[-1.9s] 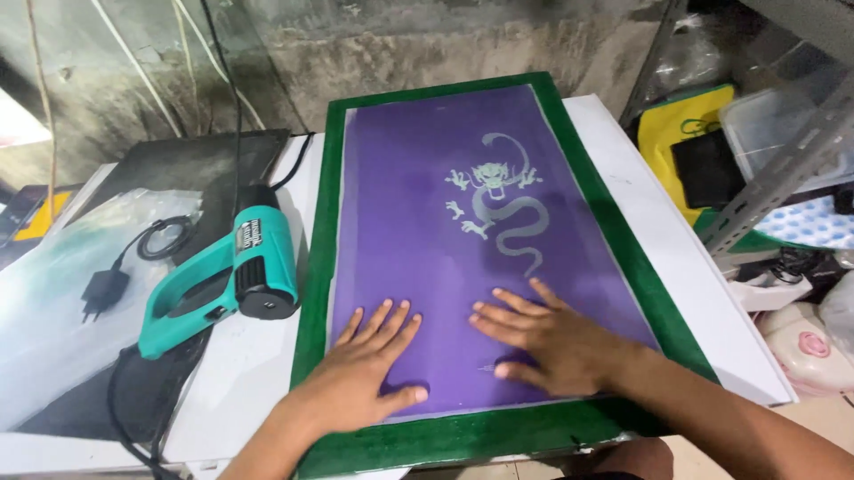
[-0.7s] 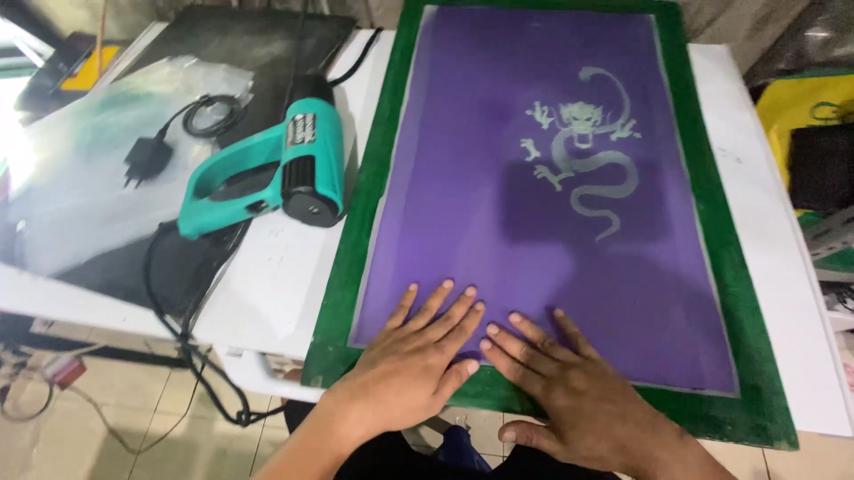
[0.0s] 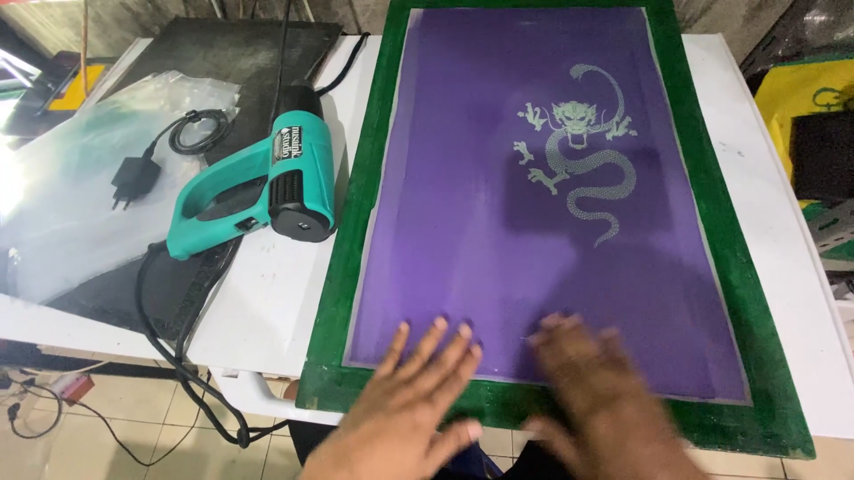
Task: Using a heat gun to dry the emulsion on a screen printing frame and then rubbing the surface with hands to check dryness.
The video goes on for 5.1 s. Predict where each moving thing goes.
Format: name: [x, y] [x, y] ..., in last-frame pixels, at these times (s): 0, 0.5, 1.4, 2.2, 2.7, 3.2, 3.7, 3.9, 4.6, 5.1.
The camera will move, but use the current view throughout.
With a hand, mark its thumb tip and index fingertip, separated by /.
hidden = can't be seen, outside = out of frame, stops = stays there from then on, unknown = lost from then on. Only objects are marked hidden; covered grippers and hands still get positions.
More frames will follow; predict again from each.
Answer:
left hand: [478, 421]/[475, 347] [456, 388]/[439, 324] [458, 397]/[436, 312] [517, 410]/[519, 325] [493, 359]/[487, 283] [489, 346]/[477, 270] [503, 351]/[484, 264] [504, 348]/[488, 264] [497, 338]/[509, 268] [442, 243]/[391, 189]
right hand: [526, 427]/[539, 333] [531, 405]/[552, 322] [552, 381]/[566, 312] [529, 375]/[532, 312] [590, 299]/[591, 238] [651, 239]/[676, 196] [678, 217]/[678, 214] [682, 180]/[622, 220] [550, 289]/[537, 234] [683, 209]/[728, 179]

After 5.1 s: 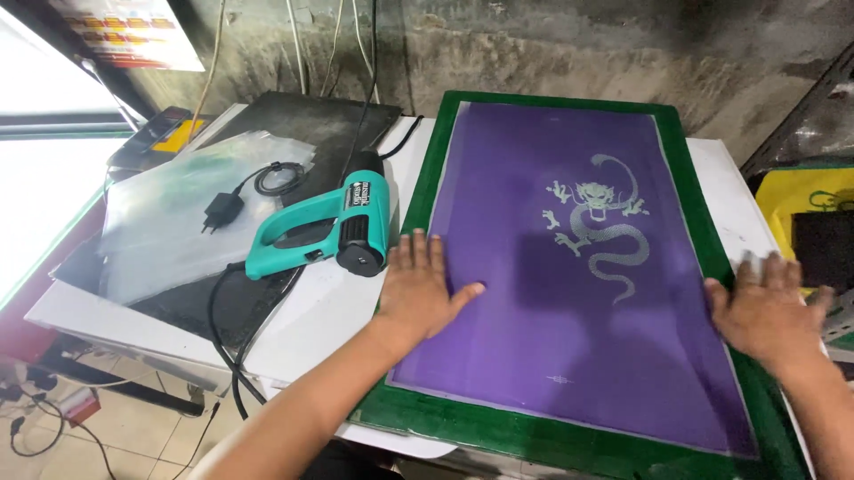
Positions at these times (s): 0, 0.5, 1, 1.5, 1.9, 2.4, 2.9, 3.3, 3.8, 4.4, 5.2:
green screen printing frame with purple dragon mesh: [556, 240] [556, 240] [556, 240] [556, 240] [556, 240] [561, 246] [562, 287] [563, 310] stops
left hand: [485, 286]/[442, 238] [534, 340]/[542, 290] [488, 250]/[450, 224] [569, 300]/[569, 262] [498, 217]/[461, 196] [473, 215]/[435, 199] [473, 249]/[433, 223] [472, 270]/[433, 236] [577, 344]/[582, 292] [563, 325]/[566, 279] [592, 332]/[595, 280]
right hand: [698, 279]/[738, 258] [557, 327]/[547, 287] [702, 271]/[724, 253] [582, 288]/[579, 260] [693, 258]/[715, 246] [684, 267]/[700, 255] [700, 320]/[724, 296] [698, 341]/[730, 314] [597, 341]/[594, 293] [644, 325]/[644, 280] [614, 313]/[614, 265]

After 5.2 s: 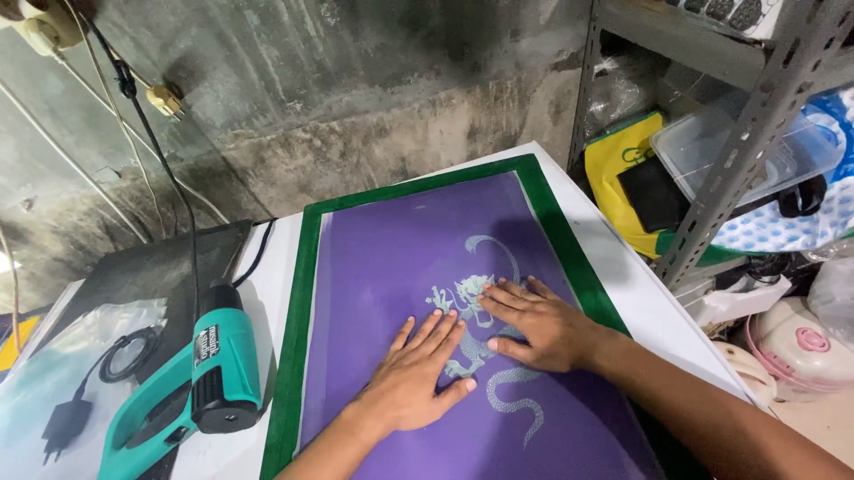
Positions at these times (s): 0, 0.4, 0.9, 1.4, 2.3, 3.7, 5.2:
left hand: [472, 380]/[462, 322] [433, 327]/[417, 290] [454, 335]/[448, 293] [351, 280]/[323, 270] [340, 287]/[319, 275] [353, 299]/[323, 276] [355, 297]/[325, 276]
right hand: [490, 346]/[477, 297] [510, 268]/[515, 240] [467, 315]/[457, 285] [546, 226]/[565, 214] [488, 315]/[479, 272] [472, 355]/[470, 302] [463, 411]/[446, 355]

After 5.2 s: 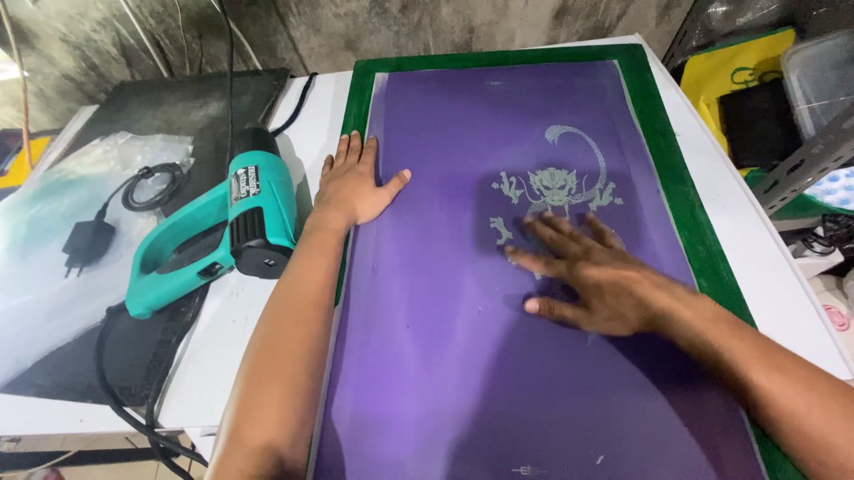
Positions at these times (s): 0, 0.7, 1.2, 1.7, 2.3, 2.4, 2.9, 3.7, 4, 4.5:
left hand: [409, 169]/[373, 142] [406, 166]/[374, 143] [526, 319]/[516, 257] [549, 360]/[551, 291] [630, 256]/[593, 193] [671, 267]/[634, 199] [598, 278]/[609, 255] [489, 241]/[480, 200] stops
right hand: [521, 303]/[506, 247] [561, 352]/[541, 292] [598, 276]/[590, 220] [623, 239]/[642, 201] [722, 216]/[698, 201] [740, 215]/[714, 206] [684, 201]/[652, 195] [635, 205]/[649, 174] [657, 212]/[675, 160] [655, 204]/[674, 164]

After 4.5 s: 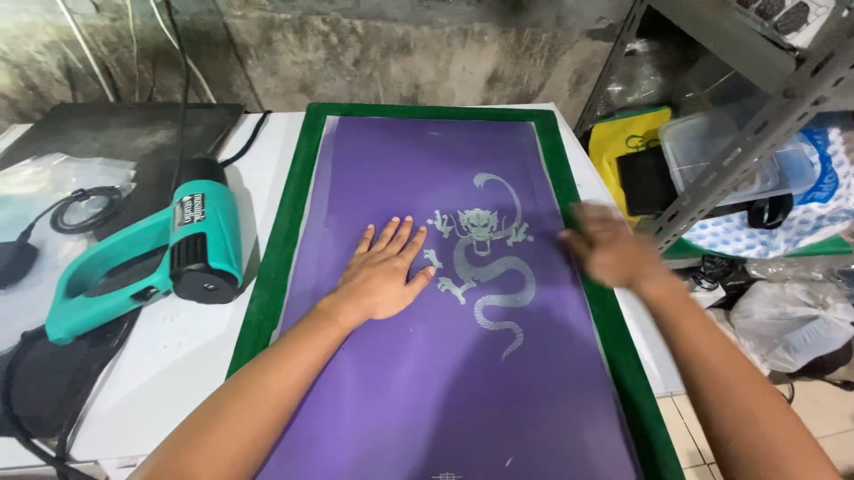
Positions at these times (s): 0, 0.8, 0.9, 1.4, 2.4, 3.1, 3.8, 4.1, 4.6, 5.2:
left hand: [431, 269]/[422, 232] [394, 237]/[391, 207] [390, 237]/[387, 205] [377, 230]/[369, 198] [381, 232]/[371, 199] [382, 231]/[371, 197] [568, 196]/[551, 195] [652, 186]/[651, 170] [658, 167]/[685, 216] [415, 319]/[419, 263]
right hand: [568, 241]/[582, 209] [447, 329]/[434, 282] [451, 323]/[439, 274] [437, 304]/[432, 260] [476, 214]/[477, 180] [571, 134]/[500, 161] [692, 201]/[599, 184] [755, 175]/[652, 150] [719, 187]/[703, 170] [472, 296]/[456, 265]

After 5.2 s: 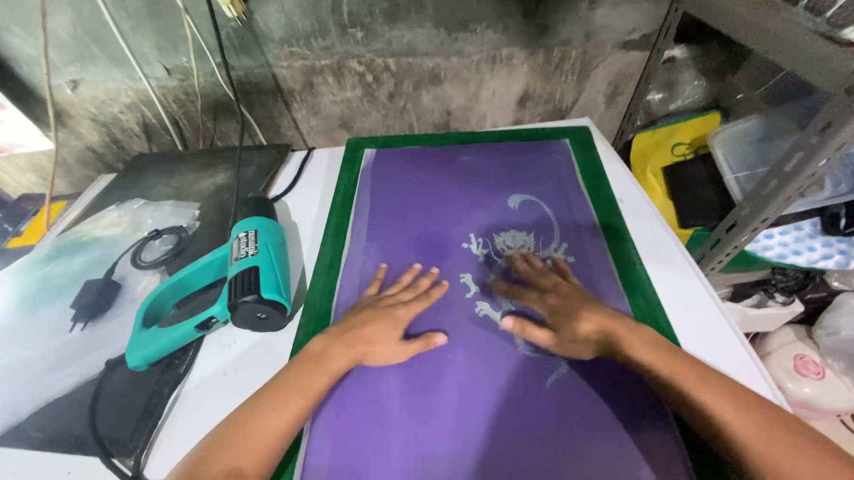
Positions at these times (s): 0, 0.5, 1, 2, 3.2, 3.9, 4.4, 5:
left hand: [447, 339]/[449, 284] [428, 337]/[435, 284] [428, 337]/[434, 284] [452, 270]/[448, 238] [453, 191]/[441, 171] [421, 200]/[391, 174] [432, 233]/[410, 213] [408, 168]/[500, 167]
right hand: [503, 316]/[487, 284] [470, 242]/[468, 224] [502, 228]/[477, 213] [472, 235]/[457, 208] [471, 169]/[469, 154] [563, 194]/[578, 166] [583, 194]/[610, 180] [665, 143]/[540, 154]

